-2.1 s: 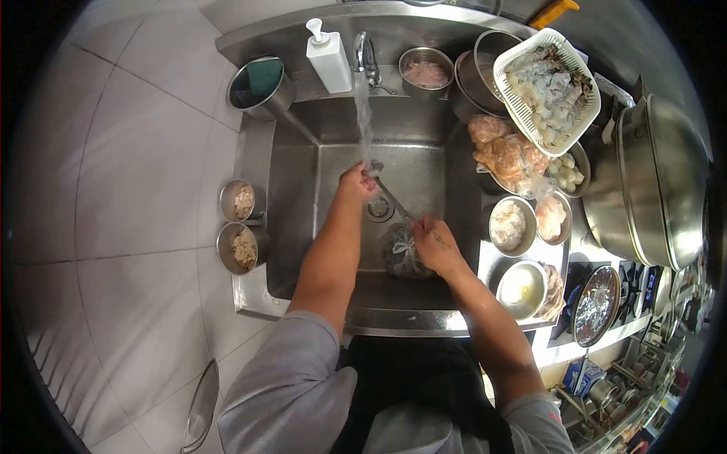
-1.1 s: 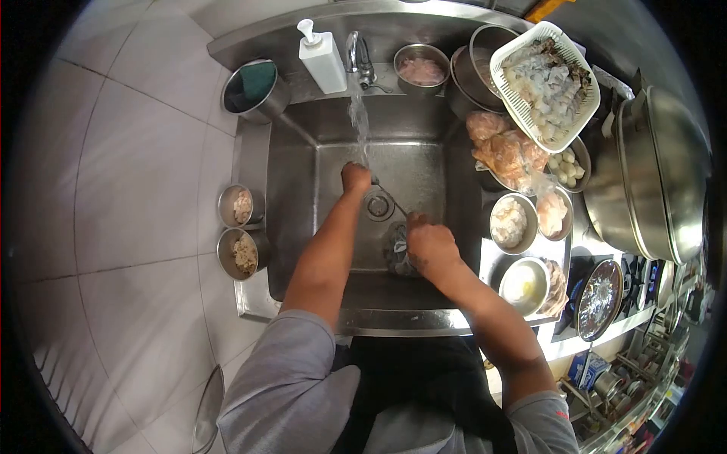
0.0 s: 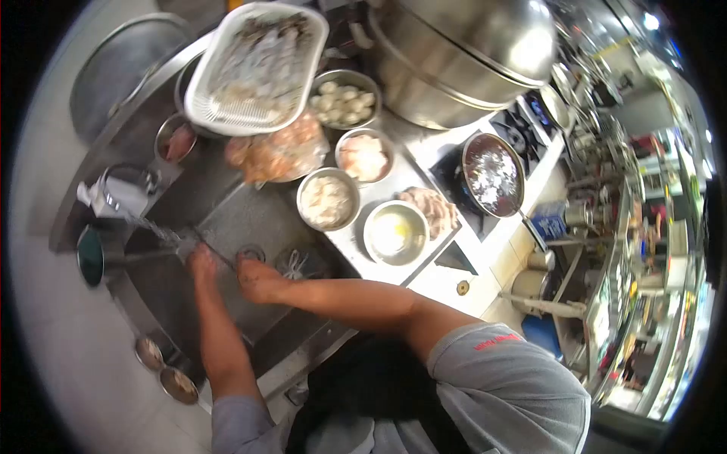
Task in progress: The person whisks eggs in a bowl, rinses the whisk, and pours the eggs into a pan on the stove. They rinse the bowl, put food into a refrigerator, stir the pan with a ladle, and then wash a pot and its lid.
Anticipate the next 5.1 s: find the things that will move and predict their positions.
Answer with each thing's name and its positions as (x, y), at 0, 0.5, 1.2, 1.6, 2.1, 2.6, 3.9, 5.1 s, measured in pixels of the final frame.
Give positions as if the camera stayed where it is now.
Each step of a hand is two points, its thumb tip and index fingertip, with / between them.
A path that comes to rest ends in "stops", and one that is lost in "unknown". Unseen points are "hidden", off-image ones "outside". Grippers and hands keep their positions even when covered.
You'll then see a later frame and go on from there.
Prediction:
long-handled steel ladle: (211, 249) (303, 277) (454, 288) (552, 287) (622, 202) (543, 291) (571, 108) hidden
shallow steel egg bowl: (395, 233) (395, 233) (395, 233) (395, 233) (387, 236) (422, 298) (550, 286) (378, 356)
left hand: (197, 241)/(201, 237) (159, 179)/(159, 189) (130, 271)/(126, 270) (330, 303)/(330, 303) (374, 250)/(372, 252) (412, 301)/(408, 300) (542, 309)/(539, 309) (366, 377)/(359, 379)
right hand: (240, 270)/(242, 263) (338, 318)/(323, 297) (391, 312)/(387, 305) (556, 281)/(550, 276) (617, 250)/(611, 251) (540, 299)/(539, 301) (579, 114)/(576, 114) (597, 197)/(593, 190)

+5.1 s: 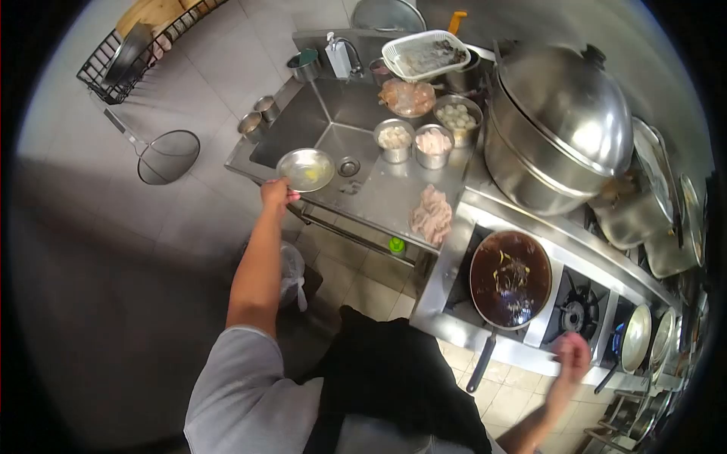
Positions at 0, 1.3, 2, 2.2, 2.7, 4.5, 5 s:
shallow steel egg bowl: (304, 170) (337, 112) (338, 119) (337, 116) (337, 112) hidden (516, 250)
left hand: (288, 176)/(285, 178) (329, 116)/(330, 118) (329, 118)/(331, 119) (329, 119)/(330, 120) (335, 99)/(342, 104) unknown
right hand: (567, 346)/(570, 338) (351, 84)/(350, 81) (335, 126)/(337, 127) (331, 119)/(335, 121) (337, 108)/(340, 112) unknown

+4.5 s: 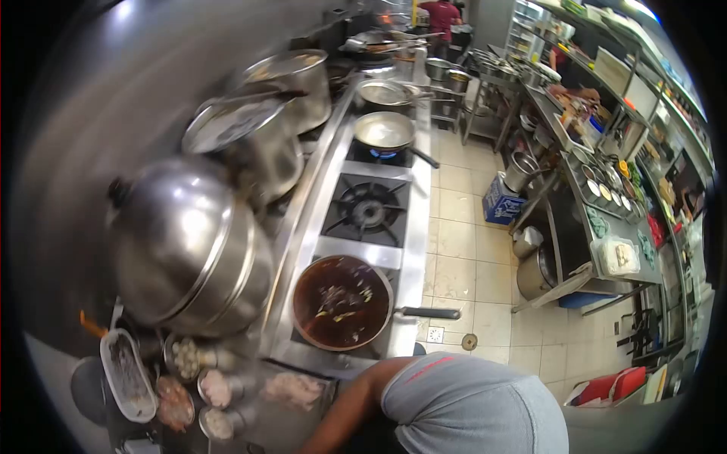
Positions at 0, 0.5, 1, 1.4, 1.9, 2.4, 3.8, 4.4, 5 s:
shallow steel egg bowl: hidden (310, 355) (542, 288) (595, 321) (652, 333) hidden hidden hidden hidden
clear plastic container lid: hidden hidden hidden hidden hidden hidden (622, 250) (617, 255) (631, 267)

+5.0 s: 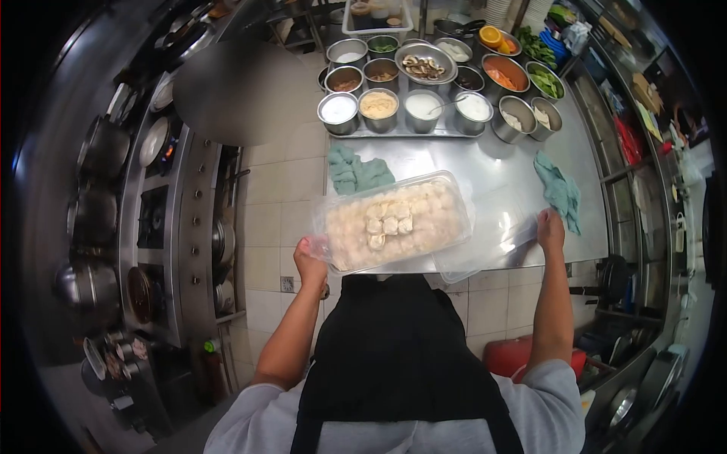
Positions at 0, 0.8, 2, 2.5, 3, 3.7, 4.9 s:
clear plastic container lid: (494, 236) (499, 253) (499, 253) (492, 248) (548, 257) (381, 225) (392, 223)
small plastic bag of dumplings: (390, 225) (359, 244) (313, 264) (322, 260) (323, 263) (312, 269) (348, 252)
left hand: (320, 237)/(320, 236) (352, 218)/(346, 224) (302, 261)/(300, 253) (311, 252)/(313, 245) (309, 253)/(319, 245) (287, 266)/(298, 252) (329, 249)/(324, 250)
right hand: (543, 209)/(545, 210) (371, 230)/(372, 227) (532, 207)/(544, 199) (539, 240)/(541, 246) (611, 247)/(608, 239) (332, 271)/(326, 259) (451, 187)/(457, 192)

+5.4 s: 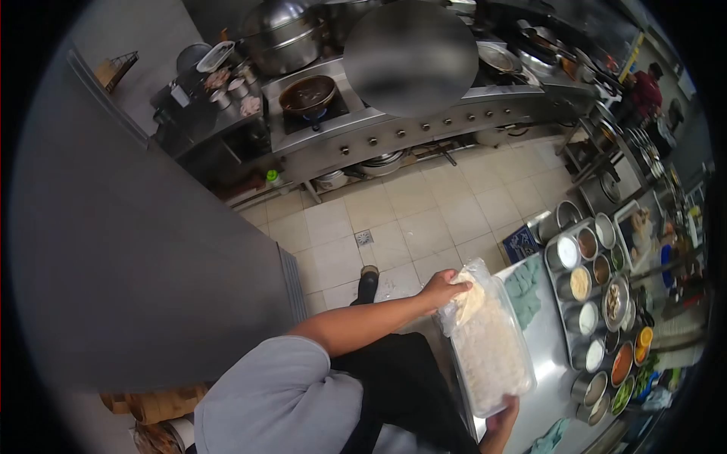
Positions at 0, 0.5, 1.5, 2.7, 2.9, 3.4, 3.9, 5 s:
clear plastic dumpling container: (491, 346) (459, 271) (330, 117) (42, 223) (36, 240) (44, 264) (44, 266) hidden
clear plastic container lid: (494, 343) (443, 241) (330, 120) (32, 245) (30, 254) (39, 272) (40, 278) hidden
small plastic bag of dumplings: (466, 295) (286, 215) (261, 201) (222, 263) (117, 279) (98, 312) hidden hidden
grey refrigerator door: hidden hidden outside outside outside outside outside (137, 97)
left hand: (469, 279)/(465, 276) (282, 201)/(273, 199) (247, 193)/(244, 199) (210, 276)/(210, 285) (107, 290)/(107, 299) (83, 327)/(88, 329) (87, 302)/(85, 323) (360, 192)/(347, 209)
right hand: (508, 394)/(507, 378) (488, 305)/(479, 310) (371, 72)/(365, 79) (44, 140)/(41, 165) (33, 161)/(34, 183) (32, 186)/(39, 204) (30, 176)/(40, 186) (282, 77)/(222, 87)

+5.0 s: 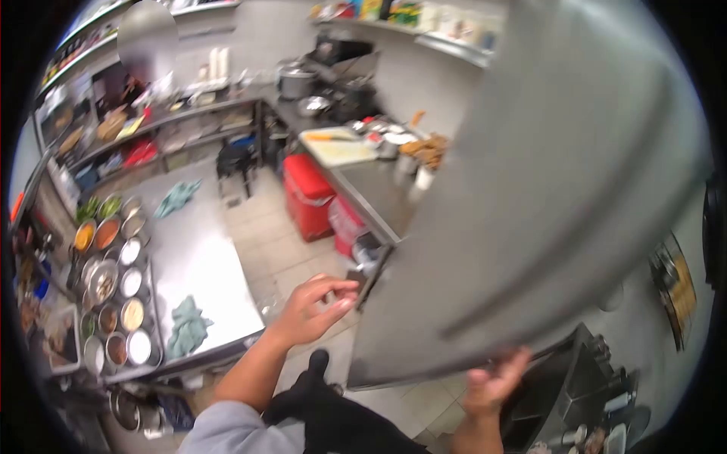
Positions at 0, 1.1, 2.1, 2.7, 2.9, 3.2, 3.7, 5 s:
soup kettle inner pot with black collar: hidden (342, 71) (347, 73) (351, 72) (353, 73) (355, 69) (361, 58) (313, 53)
steel ladle with hooked handle: hidden (369, 75) (369, 75) (373, 75) (373, 76) (374, 67) (371, 57) (325, 103)
left hand: (343, 299)/(348, 283) (284, 148)/(282, 150) (344, 78)/(339, 83) (348, 74)/(344, 79) (350, 73)/(346, 77) (350, 61)/(352, 65) (349, 45)/(351, 45) (296, 83)/(298, 82)
right hand: (476, 369)/(523, 327) (359, 238)/(366, 246) (359, 79)/(372, 88) (367, 81)/(368, 85) (369, 81)/(370, 85) (370, 73)/(371, 77) (370, 60)/(371, 63) (296, 113)/(298, 110)

